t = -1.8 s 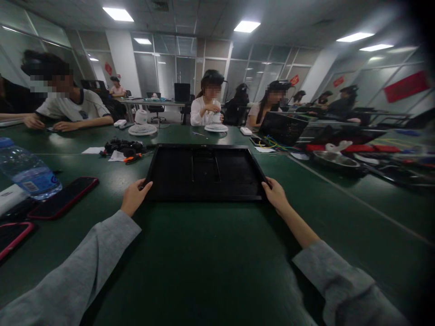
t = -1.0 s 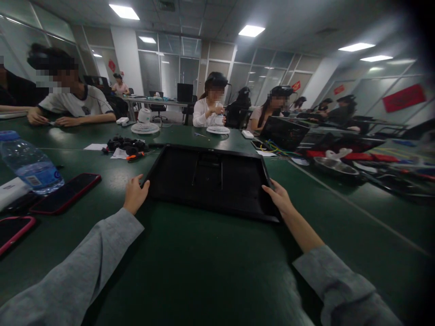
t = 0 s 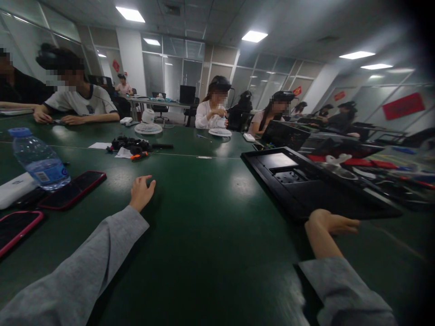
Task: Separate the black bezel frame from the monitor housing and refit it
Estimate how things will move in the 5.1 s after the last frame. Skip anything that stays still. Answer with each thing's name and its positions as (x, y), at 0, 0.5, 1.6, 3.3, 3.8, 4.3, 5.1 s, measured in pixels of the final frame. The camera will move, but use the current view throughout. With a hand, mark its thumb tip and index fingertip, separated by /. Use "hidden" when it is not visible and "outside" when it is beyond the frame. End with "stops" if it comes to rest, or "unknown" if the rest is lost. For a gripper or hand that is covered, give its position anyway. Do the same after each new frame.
black bezel frame: (271, 168) (318, 159) (213, 188) (209, 181) (208, 162) (210, 146) (219, 171)
black monitor housing: (263, 183) (303, 184) (303, 184) hidden hidden (262, 176) (220, 177)
left hand: (153, 181)/(151, 177) (154, 181)/(151, 177) (152, 186)/(156, 178) (172, 201)/(167, 196) (166, 189)/(161, 187) (164, 183)/(158, 183) (175, 192)/(170, 185)

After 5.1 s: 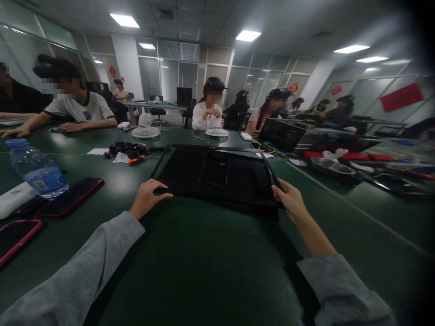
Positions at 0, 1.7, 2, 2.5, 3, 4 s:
black bezel frame: (214, 172) (202, 174) stops
black monitor housing: (215, 177) (202, 176) stops
left hand: (171, 194)/(167, 188) (149, 186)/(146, 182) (150, 186)/(148, 183) (151, 185)/(146, 178) (166, 192)/(166, 178) (163, 189)/(160, 175)
right hand: (270, 185)/(273, 179) (259, 188)/(259, 180) (258, 188)/(259, 180) (260, 184)/(264, 177) (245, 187)/(248, 175) (258, 186)/(255, 176)

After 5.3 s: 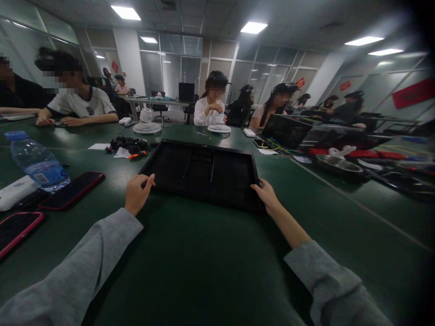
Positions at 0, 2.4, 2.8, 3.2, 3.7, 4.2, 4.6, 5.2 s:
black bezel frame: (202, 171) (259, 145) (234, 149) (234, 150) (217, 160) (198, 168) (200, 173) (201, 179)
black monitor housing: (202, 173) (311, 183) stops
left hand: (154, 177)/(153, 186) (150, 175)/(149, 169) (152, 176)/(139, 164) (155, 178)/(141, 164) (147, 174)/(149, 171) (145, 178)/(147, 180) (147, 182)/(148, 180) (149, 184)/(148, 178)
right hand: (250, 184)/(253, 177) (298, 178)/(329, 165) (293, 180)/(317, 167) (295, 179)/(318, 166) (283, 177)/(296, 165) (257, 189)/(259, 178) (261, 192)/(260, 181) (261, 193)/(261, 183)

